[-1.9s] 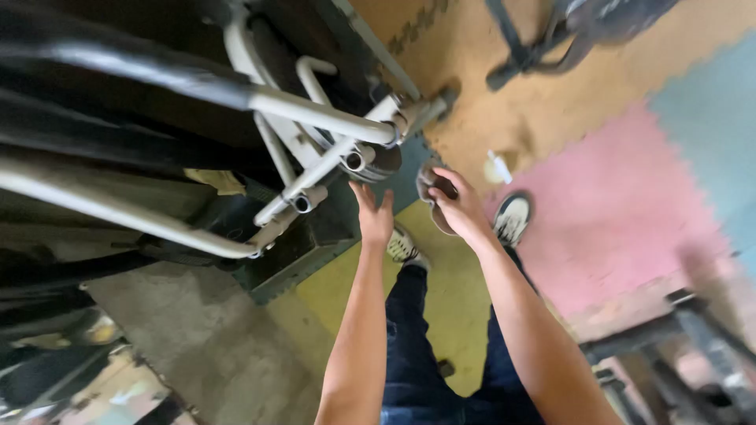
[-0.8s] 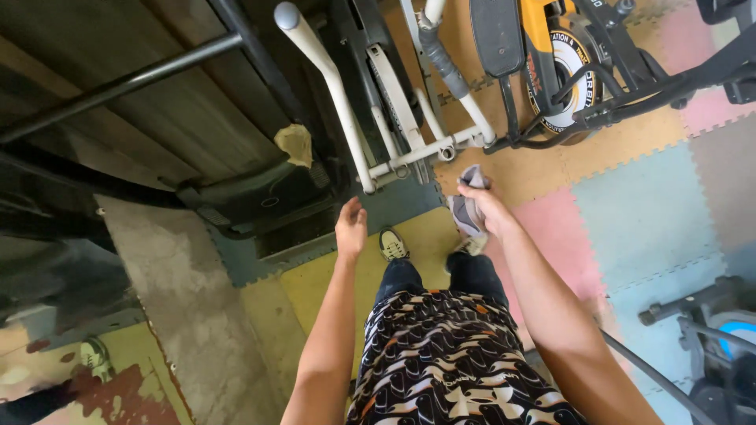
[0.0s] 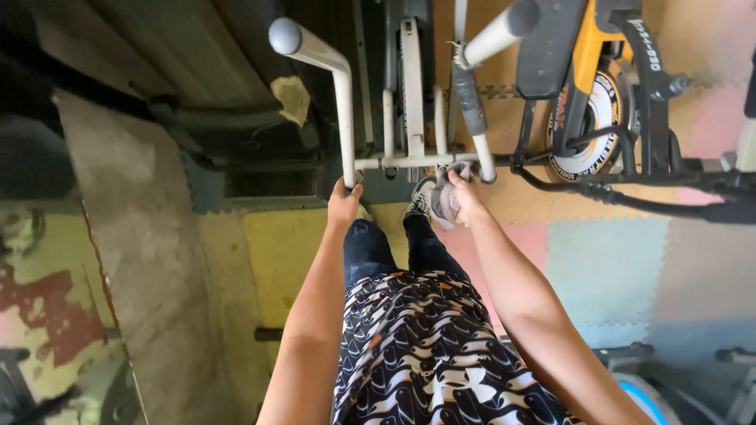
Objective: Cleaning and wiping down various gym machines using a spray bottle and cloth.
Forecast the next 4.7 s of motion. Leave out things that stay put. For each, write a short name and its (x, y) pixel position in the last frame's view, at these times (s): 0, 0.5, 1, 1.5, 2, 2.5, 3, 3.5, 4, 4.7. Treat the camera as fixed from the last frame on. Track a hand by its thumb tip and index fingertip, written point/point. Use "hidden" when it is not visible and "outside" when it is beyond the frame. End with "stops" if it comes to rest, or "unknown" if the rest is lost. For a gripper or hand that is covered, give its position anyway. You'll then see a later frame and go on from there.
grey cleaning cloth: (446, 195) (470, 186) (462, 173) (487, 164) (540, 127) (533, 137) (469, 197) (432, 211) (436, 222) (455, 236)
white-framed elliptical bike with black saddle: (412, 83) (444, 68) (441, 72) (446, 69) (474, 37) (472, 53) (467, 60) (434, 81) (438, 103) (438, 77)
left hand: (359, 186)/(349, 176) (383, 189)/(369, 183) (381, 185)/(375, 182) (406, 179)/(401, 179) (475, 164)/(459, 159) (478, 171)/(466, 163) (465, 179)/(450, 170) (434, 191)/(430, 183) (430, 203)/(423, 192) (426, 233)/(423, 220)
right hand: (449, 170)/(443, 177) (480, 160)/(468, 165) (481, 152)/(473, 155) (493, 141)/(485, 141) (546, 104)/(537, 107) (542, 115)/(535, 117) (475, 171)/(473, 173) (431, 185)/(424, 185) (441, 203)/(439, 205) (455, 229)/(464, 225)

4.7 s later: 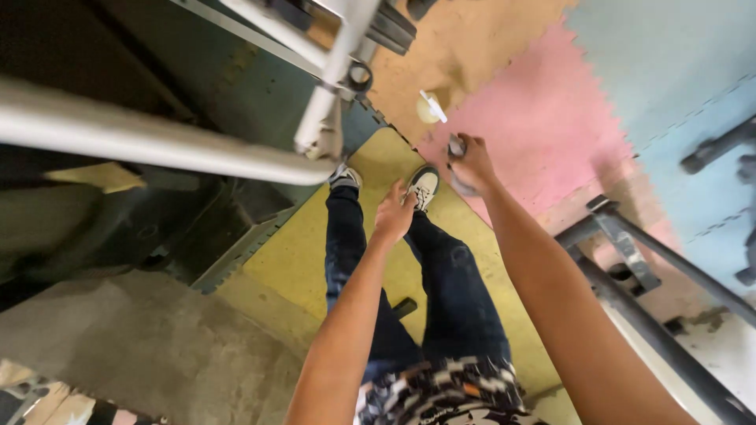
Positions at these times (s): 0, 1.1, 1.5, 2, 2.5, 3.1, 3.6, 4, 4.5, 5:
grey cleaning cloth: (457, 159) (386, 198) (287, 227) (190, 169) (222, 68) (265, 66) (222, 69) (242, 51) (233, 85) (152, 34)
pale yellow spray bottle: (431, 109) (369, 186) (257, 213) (203, 193) (172, 170) (132, 157) (149, 143) (142, 138) (98, 120) (92, 115)
left hand: (413, 194)/(400, 179) (386, 206)/(351, 169) (275, 202)/(247, 186) (226, 179)/(181, 164) (190, 152)/(181, 130) (152, 133)/(155, 118) (164, 113)/(159, 110) (163, 112)/(157, 109) (119, 96)/(129, 96) (116, 93)/(117, 95)
right hand: (451, 152)/(460, 134) (388, 195)/(377, 180) (285, 228)/(279, 214) (203, 169)/(170, 159) (230, 103)/(209, 82) (257, 79)/(246, 58) (222, 71)/(222, 49) (230, 56)/(214, 29) (225, 83)/(226, 66) (177, 54)/(145, 30)

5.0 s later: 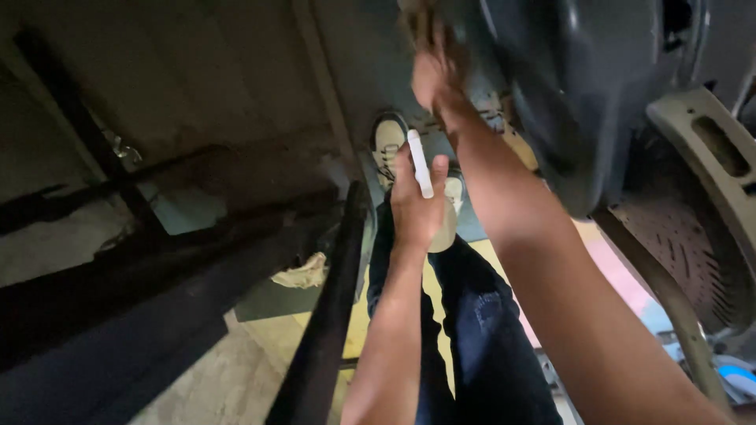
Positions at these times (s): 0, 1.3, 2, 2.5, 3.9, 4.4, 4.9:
grey cleaning cloth: (419, 24) (441, 114) (483, 94) outside hidden hidden hidden
pale yellow spray bottle: (431, 198) (426, 197) (466, 234) (611, 373) hidden hidden hidden
left hand: (444, 160)/(412, 139) (445, 161)/(416, 141) (496, 193)/(458, 150) (721, 353)/(619, 215) unknown
right hand: (428, 64)/(417, 15) (442, 139)/(443, 101) (465, 126)/(516, 56) (692, 154)/outside unknown

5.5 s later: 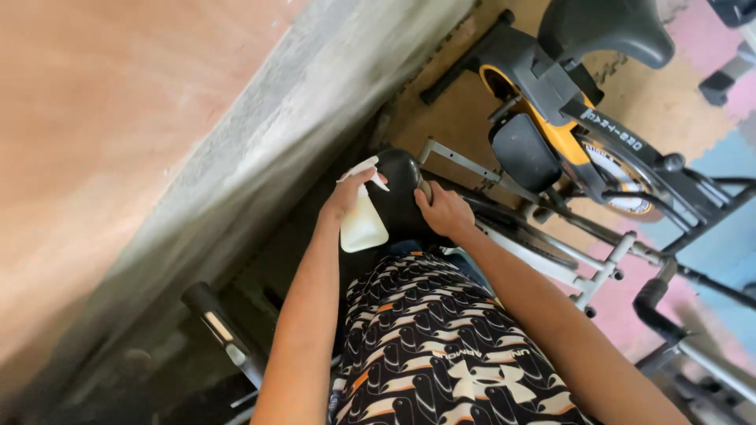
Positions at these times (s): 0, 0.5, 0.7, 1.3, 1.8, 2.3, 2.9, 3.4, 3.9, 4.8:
grey cleaning cloth: (425, 190) (454, 206) (482, 211) (505, 201) (527, 204) (568, 212) (580, 263) (568, 263) (566, 267) (563, 269)
pale yellow spray bottle: (361, 215) (388, 227) (412, 234) (442, 226) (452, 232) (512, 253) (509, 261) (514, 247) (518, 243) (525, 238)
white-framed elliptical bike with black saddle: (490, 230) (506, 245) (526, 246) (551, 236) (565, 232) (549, 221) (532, 218) (535, 215) (541, 215) (548, 206)
left hand: (372, 171)/(382, 183) (396, 180)/(403, 188) (423, 184)/(429, 182) (448, 181)/(455, 189) (474, 193)/(439, 161) (553, 232)/(545, 224) (540, 244)/(521, 242) (534, 233)/(523, 229) (537, 230)/(529, 224) (545, 227)/(538, 218)
right hand: (416, 192)/(428, 189) (445, 207)/(450, 210) (472, 211)/(480, 220) (500, 204)/(507, 210) (522, 215)/(529, 213) (557, 223)/(573, 211) (542, 266)/(549, 239) (551, 261)/(551, 248) (550, 268)/(553, 252) (553, 266)/(556, 253)

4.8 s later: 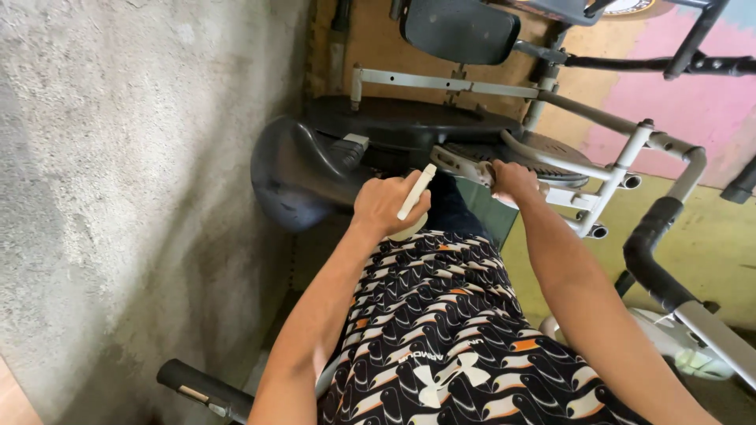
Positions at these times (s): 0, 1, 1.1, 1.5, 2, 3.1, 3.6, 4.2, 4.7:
grey cleaning cloth: (508, 189) (499, 190) (497, 192) (497, 185) (489, 181) (482, 143) (364, 162) (343, 160) (367, 95)
pale yellow spray bottle: (410, 213) (415, 210) (414, 209) (410, 204) (409, 188) (408, 193) (343, 258) (334, 269) (346, 268)
white-framed elliptical bike with black saddle: (443, 148) (436, 142) (437, 141) (444, 143) (454, 150) (455, 131) stops
left hand: (426, 192)/(418, 182) (431, 195)/(422, 190) (430, 192)/(421, 185) (427, 184)/(418, 175) (424, 167)/(418, 156) (402, 171)/(404, 136) (322, 231)/(324, 211) (303, 248)/(301, 233) (319, 242)/(317, 229)
right hand: (495, 191)/(496, 173) (490, 196)/(493, 178) (489, 198)/(494, 180) (489, 193)/(494, 174) (488, 197)/(492, 176) (485, 164)/(486, 138) (364, 191)/(358, 143) (322, 216)/(318, 199) (326, 126)/(331, 109)

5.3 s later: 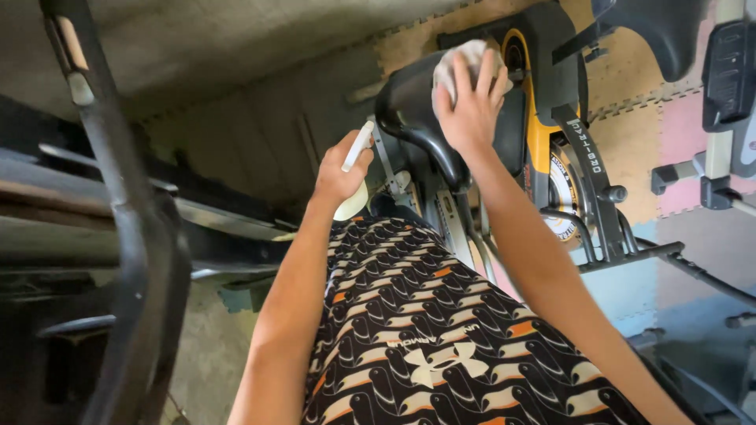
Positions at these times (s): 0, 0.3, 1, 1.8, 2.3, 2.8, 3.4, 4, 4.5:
grey cleaning cloth: (469, 68) (454, 110) (414, 67) (390, 105) (373, 107) (385, 64) (410, 56) (389, 56) (411, 46)
pale yellow spray bottle: (352, 183) (349, 184) (326, 187) (324, 136) (353, 116) (345, 120) (343, 118) (346, 116) (349, 120)
left hand: (368, 152)/(369, 143) (366, 152)/(368, 141) (341, 160)/(339, 148) (339, 107)/(339, 108) (362, 84)/(364, 87) (349, 94)/(351, 93) (344, 95)/(347, 96) (349, 95)/(352, 100) (353, 100)/(354, 100)
right hand: (437, 97)/(445, 62) (433, 130)/(459, 95) (373, 103)/(367, 84) (375, 126)/(365, 118) (373, 118)/(369, 97) (366, 74)/(368, 54) (388, 74)/(392, 55) (370, 73)/(374, 59) (389, 68)/(391, 56)

